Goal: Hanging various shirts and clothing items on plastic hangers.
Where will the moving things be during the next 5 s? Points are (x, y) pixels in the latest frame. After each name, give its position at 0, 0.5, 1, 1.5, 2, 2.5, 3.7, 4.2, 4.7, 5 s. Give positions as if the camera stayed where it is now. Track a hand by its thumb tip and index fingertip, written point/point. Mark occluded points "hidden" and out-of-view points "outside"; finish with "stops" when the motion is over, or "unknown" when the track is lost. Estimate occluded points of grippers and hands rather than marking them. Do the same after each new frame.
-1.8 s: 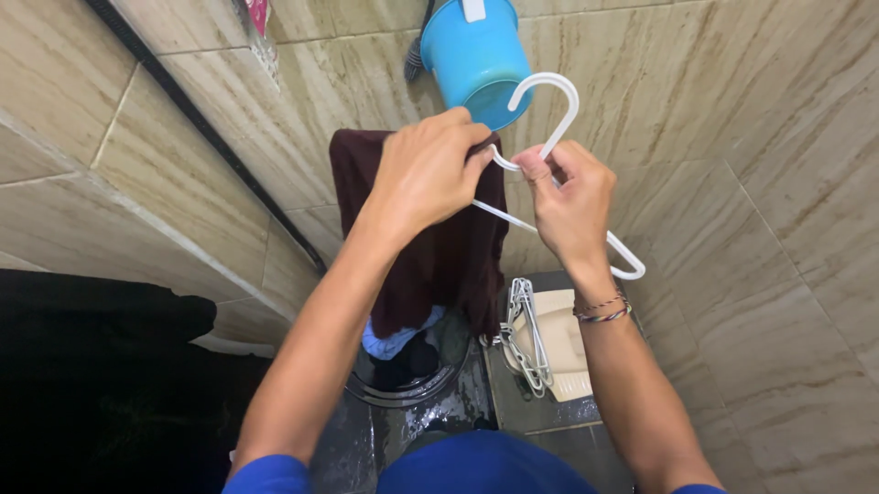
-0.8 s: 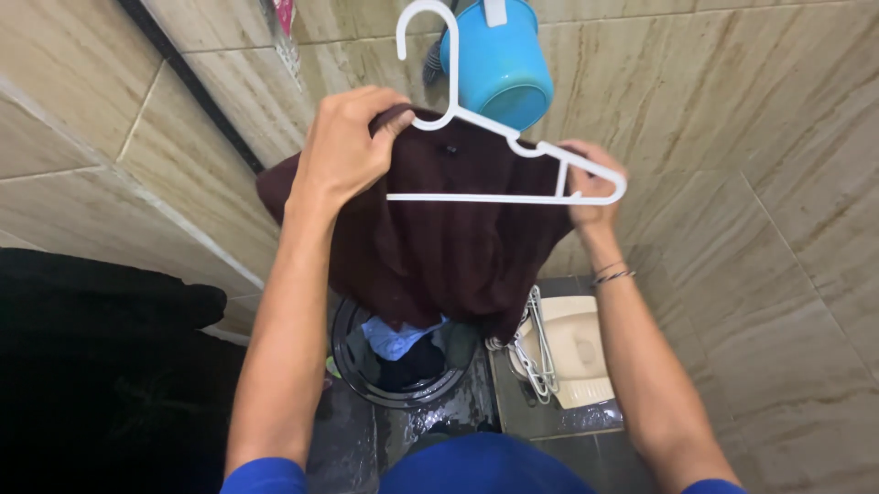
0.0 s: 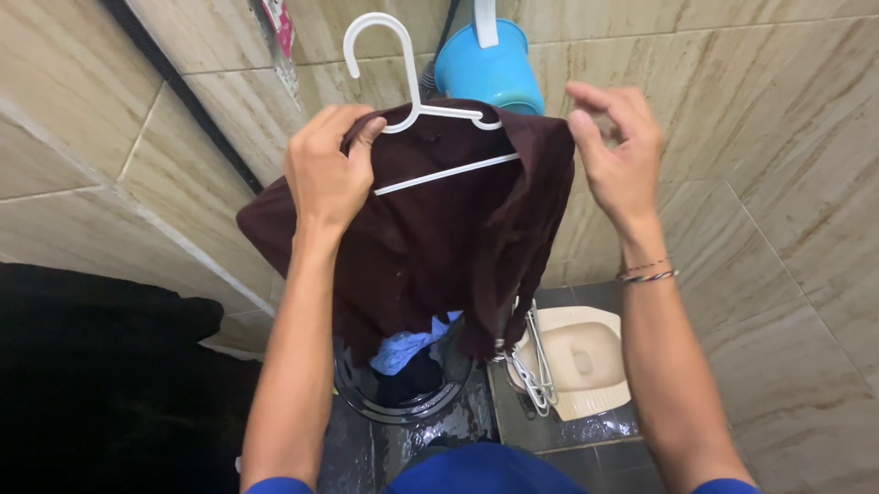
white plastic hanger: (415, 126) (457, 142) (434, 122) (516, 65) (533, 81) (542, 75) (467, 115) (545, 88) (509, 105) (504, 97)
maroon button-up shirt: (426, 233) (440, 244) (450, 231) (473, 210) (487, 223) (490, 226) (461, 249) (493, 225) (479, 232) (479, 227)
left hand: (384, 118)/(371, 112) (425, 136)/(416, 127) (352, 86)/(339, 81) (338, 128)/(329, 92) (354, 101)/(332, 120) (414, 132)/(364, 61) (461, 84)/(440, 101) (357, 126)/(336, 132) (479, 113)/(433, 107) (471, 103)/(438, 98)
right hand: (566, 116)/(559, 95) (517, 127)/(522, 125) (524, 137)/(531, 125) (629, 94)/(631, 87) (639, 113)/(641, 103) (655, 103)/(653, 91) (559, 131)/(564, 122) (642, 112)/(650, 107) (600, 124)/(612, 119) (587, 119)/(612, 98)

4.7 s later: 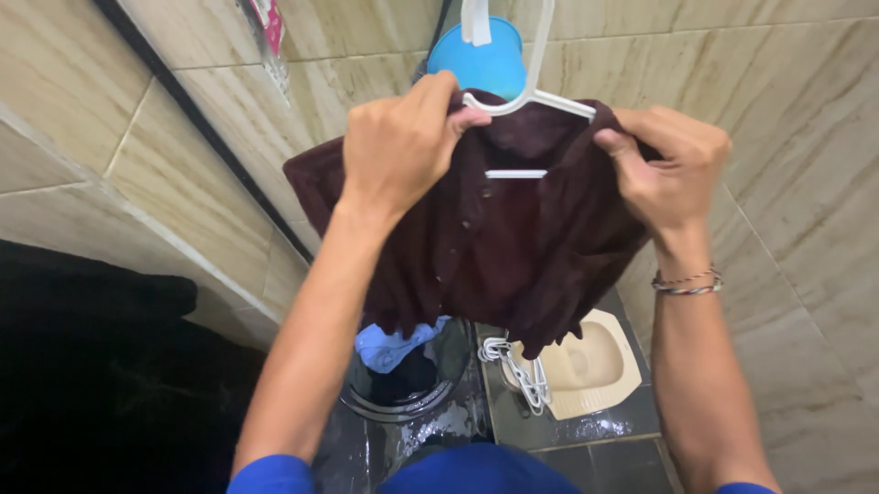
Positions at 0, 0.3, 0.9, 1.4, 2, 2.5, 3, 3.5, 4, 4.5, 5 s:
white plastic hanger: (519, 103) (515, 95) (489, 90) (483, 91) (496, 111) (483, 104) (476, 123) (482, 145) (493, 152) (480, 148) (483, 154)
maroon button-up shirt: (483, 231) (484, 225) (461, 225) (465, 221) (450, 228) (445, 235) (446, 244) (452, 256) (457, 258) (453, 255) (459, 260)
left hand: (488, 110)/(442, 102) (481, 100)/(448, 93) (460, 96)/(422, 97) (454, 95)/(424, 104) (457, 114)/(427, 85) (446, 117)/(456, 116) (470, 159)/(457, 138) (468, 182)/(456, 169) (477, 174)/(469, 165) (469, 174)/(459, 169) (471, 180)/(460, 177)
right hand: (611, 126)/(622, 121) (598, 120)/(624, 100) (530, 173)/(562, 156) (522, 154)/(521, 154) (475, 168)/(475, 179) (477, 172)/(470, 175) (479, 175)/(487, 169) (479, 184)/(482, 174) (491, 183)/(497, 173) (490, 190)/(497, 181) (486, 193)/(496, 184)

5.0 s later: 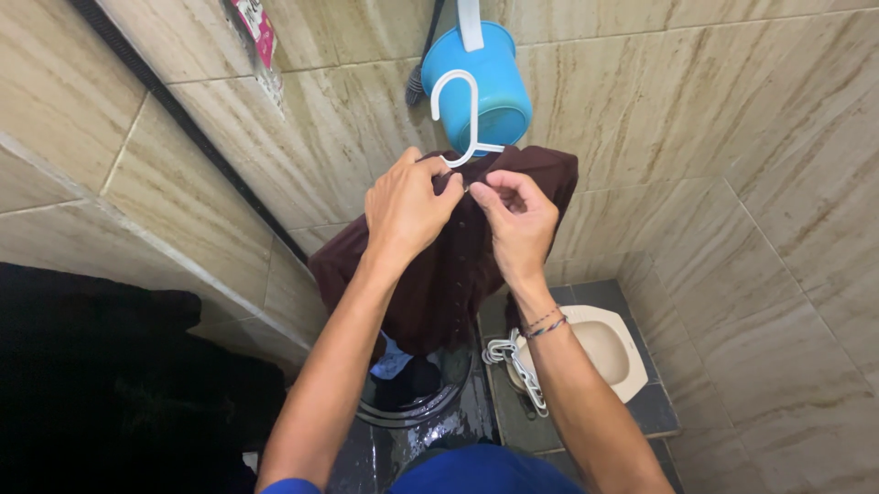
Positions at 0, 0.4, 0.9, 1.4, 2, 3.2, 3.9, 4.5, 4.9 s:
white plastic hanger: (470, 151) (473, 149) (485, 158) (489, 163) (499, 173) (493, 175) (502, 173) (488, 171) (487, 169)
maroon button-up shirt: (450, 258) (450, 259) (448, 265) (451, 267) (457, 273) (457, 282) stops
left hand: (459, 178)/(447, 175) (461, 175)/(452, 177) (473, 179)/(466, 174) (468, 187)/(468, 180) (480, 194)/(475, 186) (477, 195)/(471, 198) (479, 202)/(476, 202) (477, 199)/(468, 196) (478, 200)/(467, 195)
right hand: (474, 190)/(484, 181) (466, 195)/(475, 182) (470, 193)/(480, 184) (477, 192)/(488, 184) (495, 195)/(496, 191) (486, 201)/(495, 202) (488, 201)/(497, 193) (484, 205)/(493, 207) (488, 201)/(492, 192)

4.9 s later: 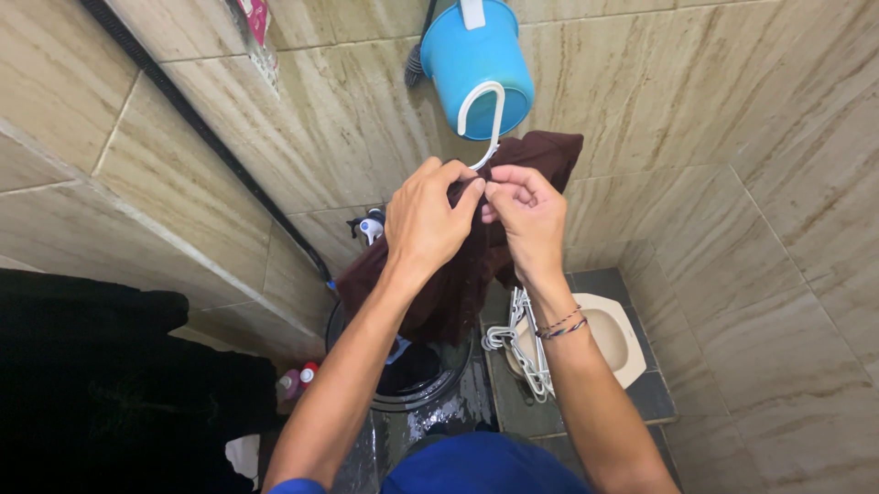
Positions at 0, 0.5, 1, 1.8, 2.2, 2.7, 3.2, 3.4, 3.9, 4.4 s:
white plastic hanger: (492, 151) (494, 155) (493, 158) (496, 162) (484, 154) (474, 165) (431, 156) (436, 159) (486, 115) (504, 118)
maroon button-up shirt: (457, 272) (460, 266) (457, 269) (459, 269) (455, 257) (452, 256) (444, 253) (456, 256) (477, 233) (486, 235)
left hand: (482, 184)/(471, 179) (481, 185)/(475, 178) (478, 184)/(472, 178) (482, 188)/(474, 182) (467, 180)/(462, 177) (449, 191)/(448, 181) (406, 161)/(399, 161) (407, 159)/(398, 161) (354, 176)/(295, 154) (384, 164)/(343, 162)
right hand: (492, 185)/(497, 175) (495, 190)/(499, 182) (486, 192)/(495, 182) (488, 187)/(498, 185) (474, 202)/(483, 194) (529, 170)/(537, 147) (558, 180)/(550, 149) (556, 168)/(554, 148) (595, 133)/(614, 137) (614, 131)/(631, 135)

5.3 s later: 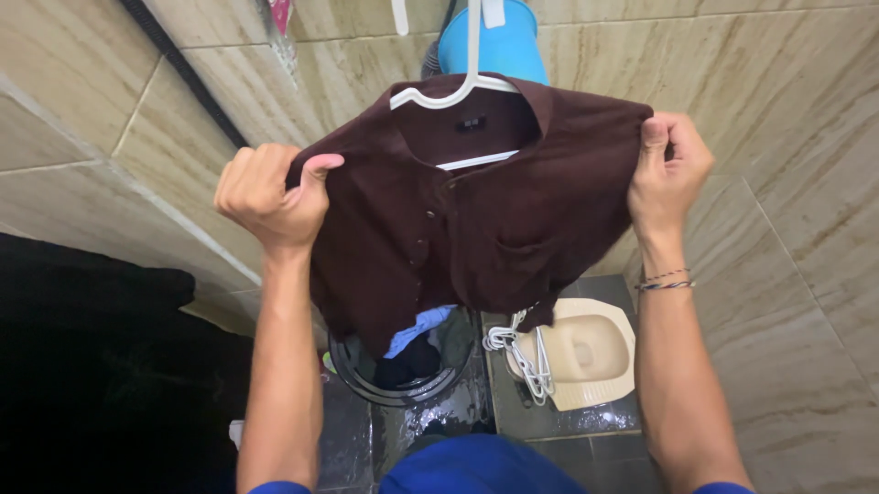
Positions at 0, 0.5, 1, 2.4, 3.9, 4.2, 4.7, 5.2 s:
white plastic hanger: (460, 99) (448, 100) (457, 118) (65, 273) hidden hidden hidden hidden
maroon button-up shirt: (467, 220) (456, 224) (453, 230) (256, 323) (156, 417) stops
light blue shirt: (416, 331) (416, 331) (416, 331) (416, 331) (416, 331) (416, 331) (416, 267) (427, 223)
left hand: (344, 145)/(299, 168) (330, 144)/(286, 169) (333, 150)/(289, 160) outside (351, 328)/(321, 297) (427, 351)/(412, 316) (393, 343)/(376, 315) (461, 303)/(441, 295)
right hand: (650, 116)/(645, 129) (614, 119)/(601, 102) (601, 116)/(591, 141) (214, 185)/(225, 170) (354, 329)/(330, 291) (449, 347)/(440, 312) (474, 352)/(464, 340) (470, 280)/(437, 291)

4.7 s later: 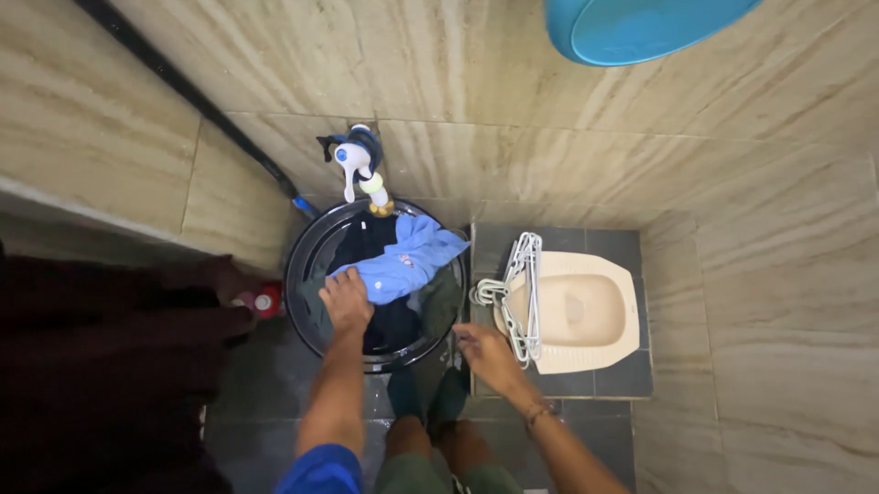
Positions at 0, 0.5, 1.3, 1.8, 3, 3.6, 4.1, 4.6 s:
light blue shirt: (405, 261) (437, 357) outside (522, 464) outside (538, 480) hidden outside
left hand: (368, 304)/(351, 268) (460, 310)/(434, 292) (505, 241)/(524, 246) (498, 234)/(484, 220) (532, 270)/(524, 241) (487, 236)/(498, 241) (584, 361)/(577, 311) (436, 263)/(472, 235)
right hand: (464, 345)/(455, 328) (477, 278)/(429, 281) (565, 368)/(509, 338) (465, 382)/(493, 320) (487, 387)/(486, 348) (466, 359)/(488, 316) (587, 342)/(543, 285) (569, 353)/(528, 338)

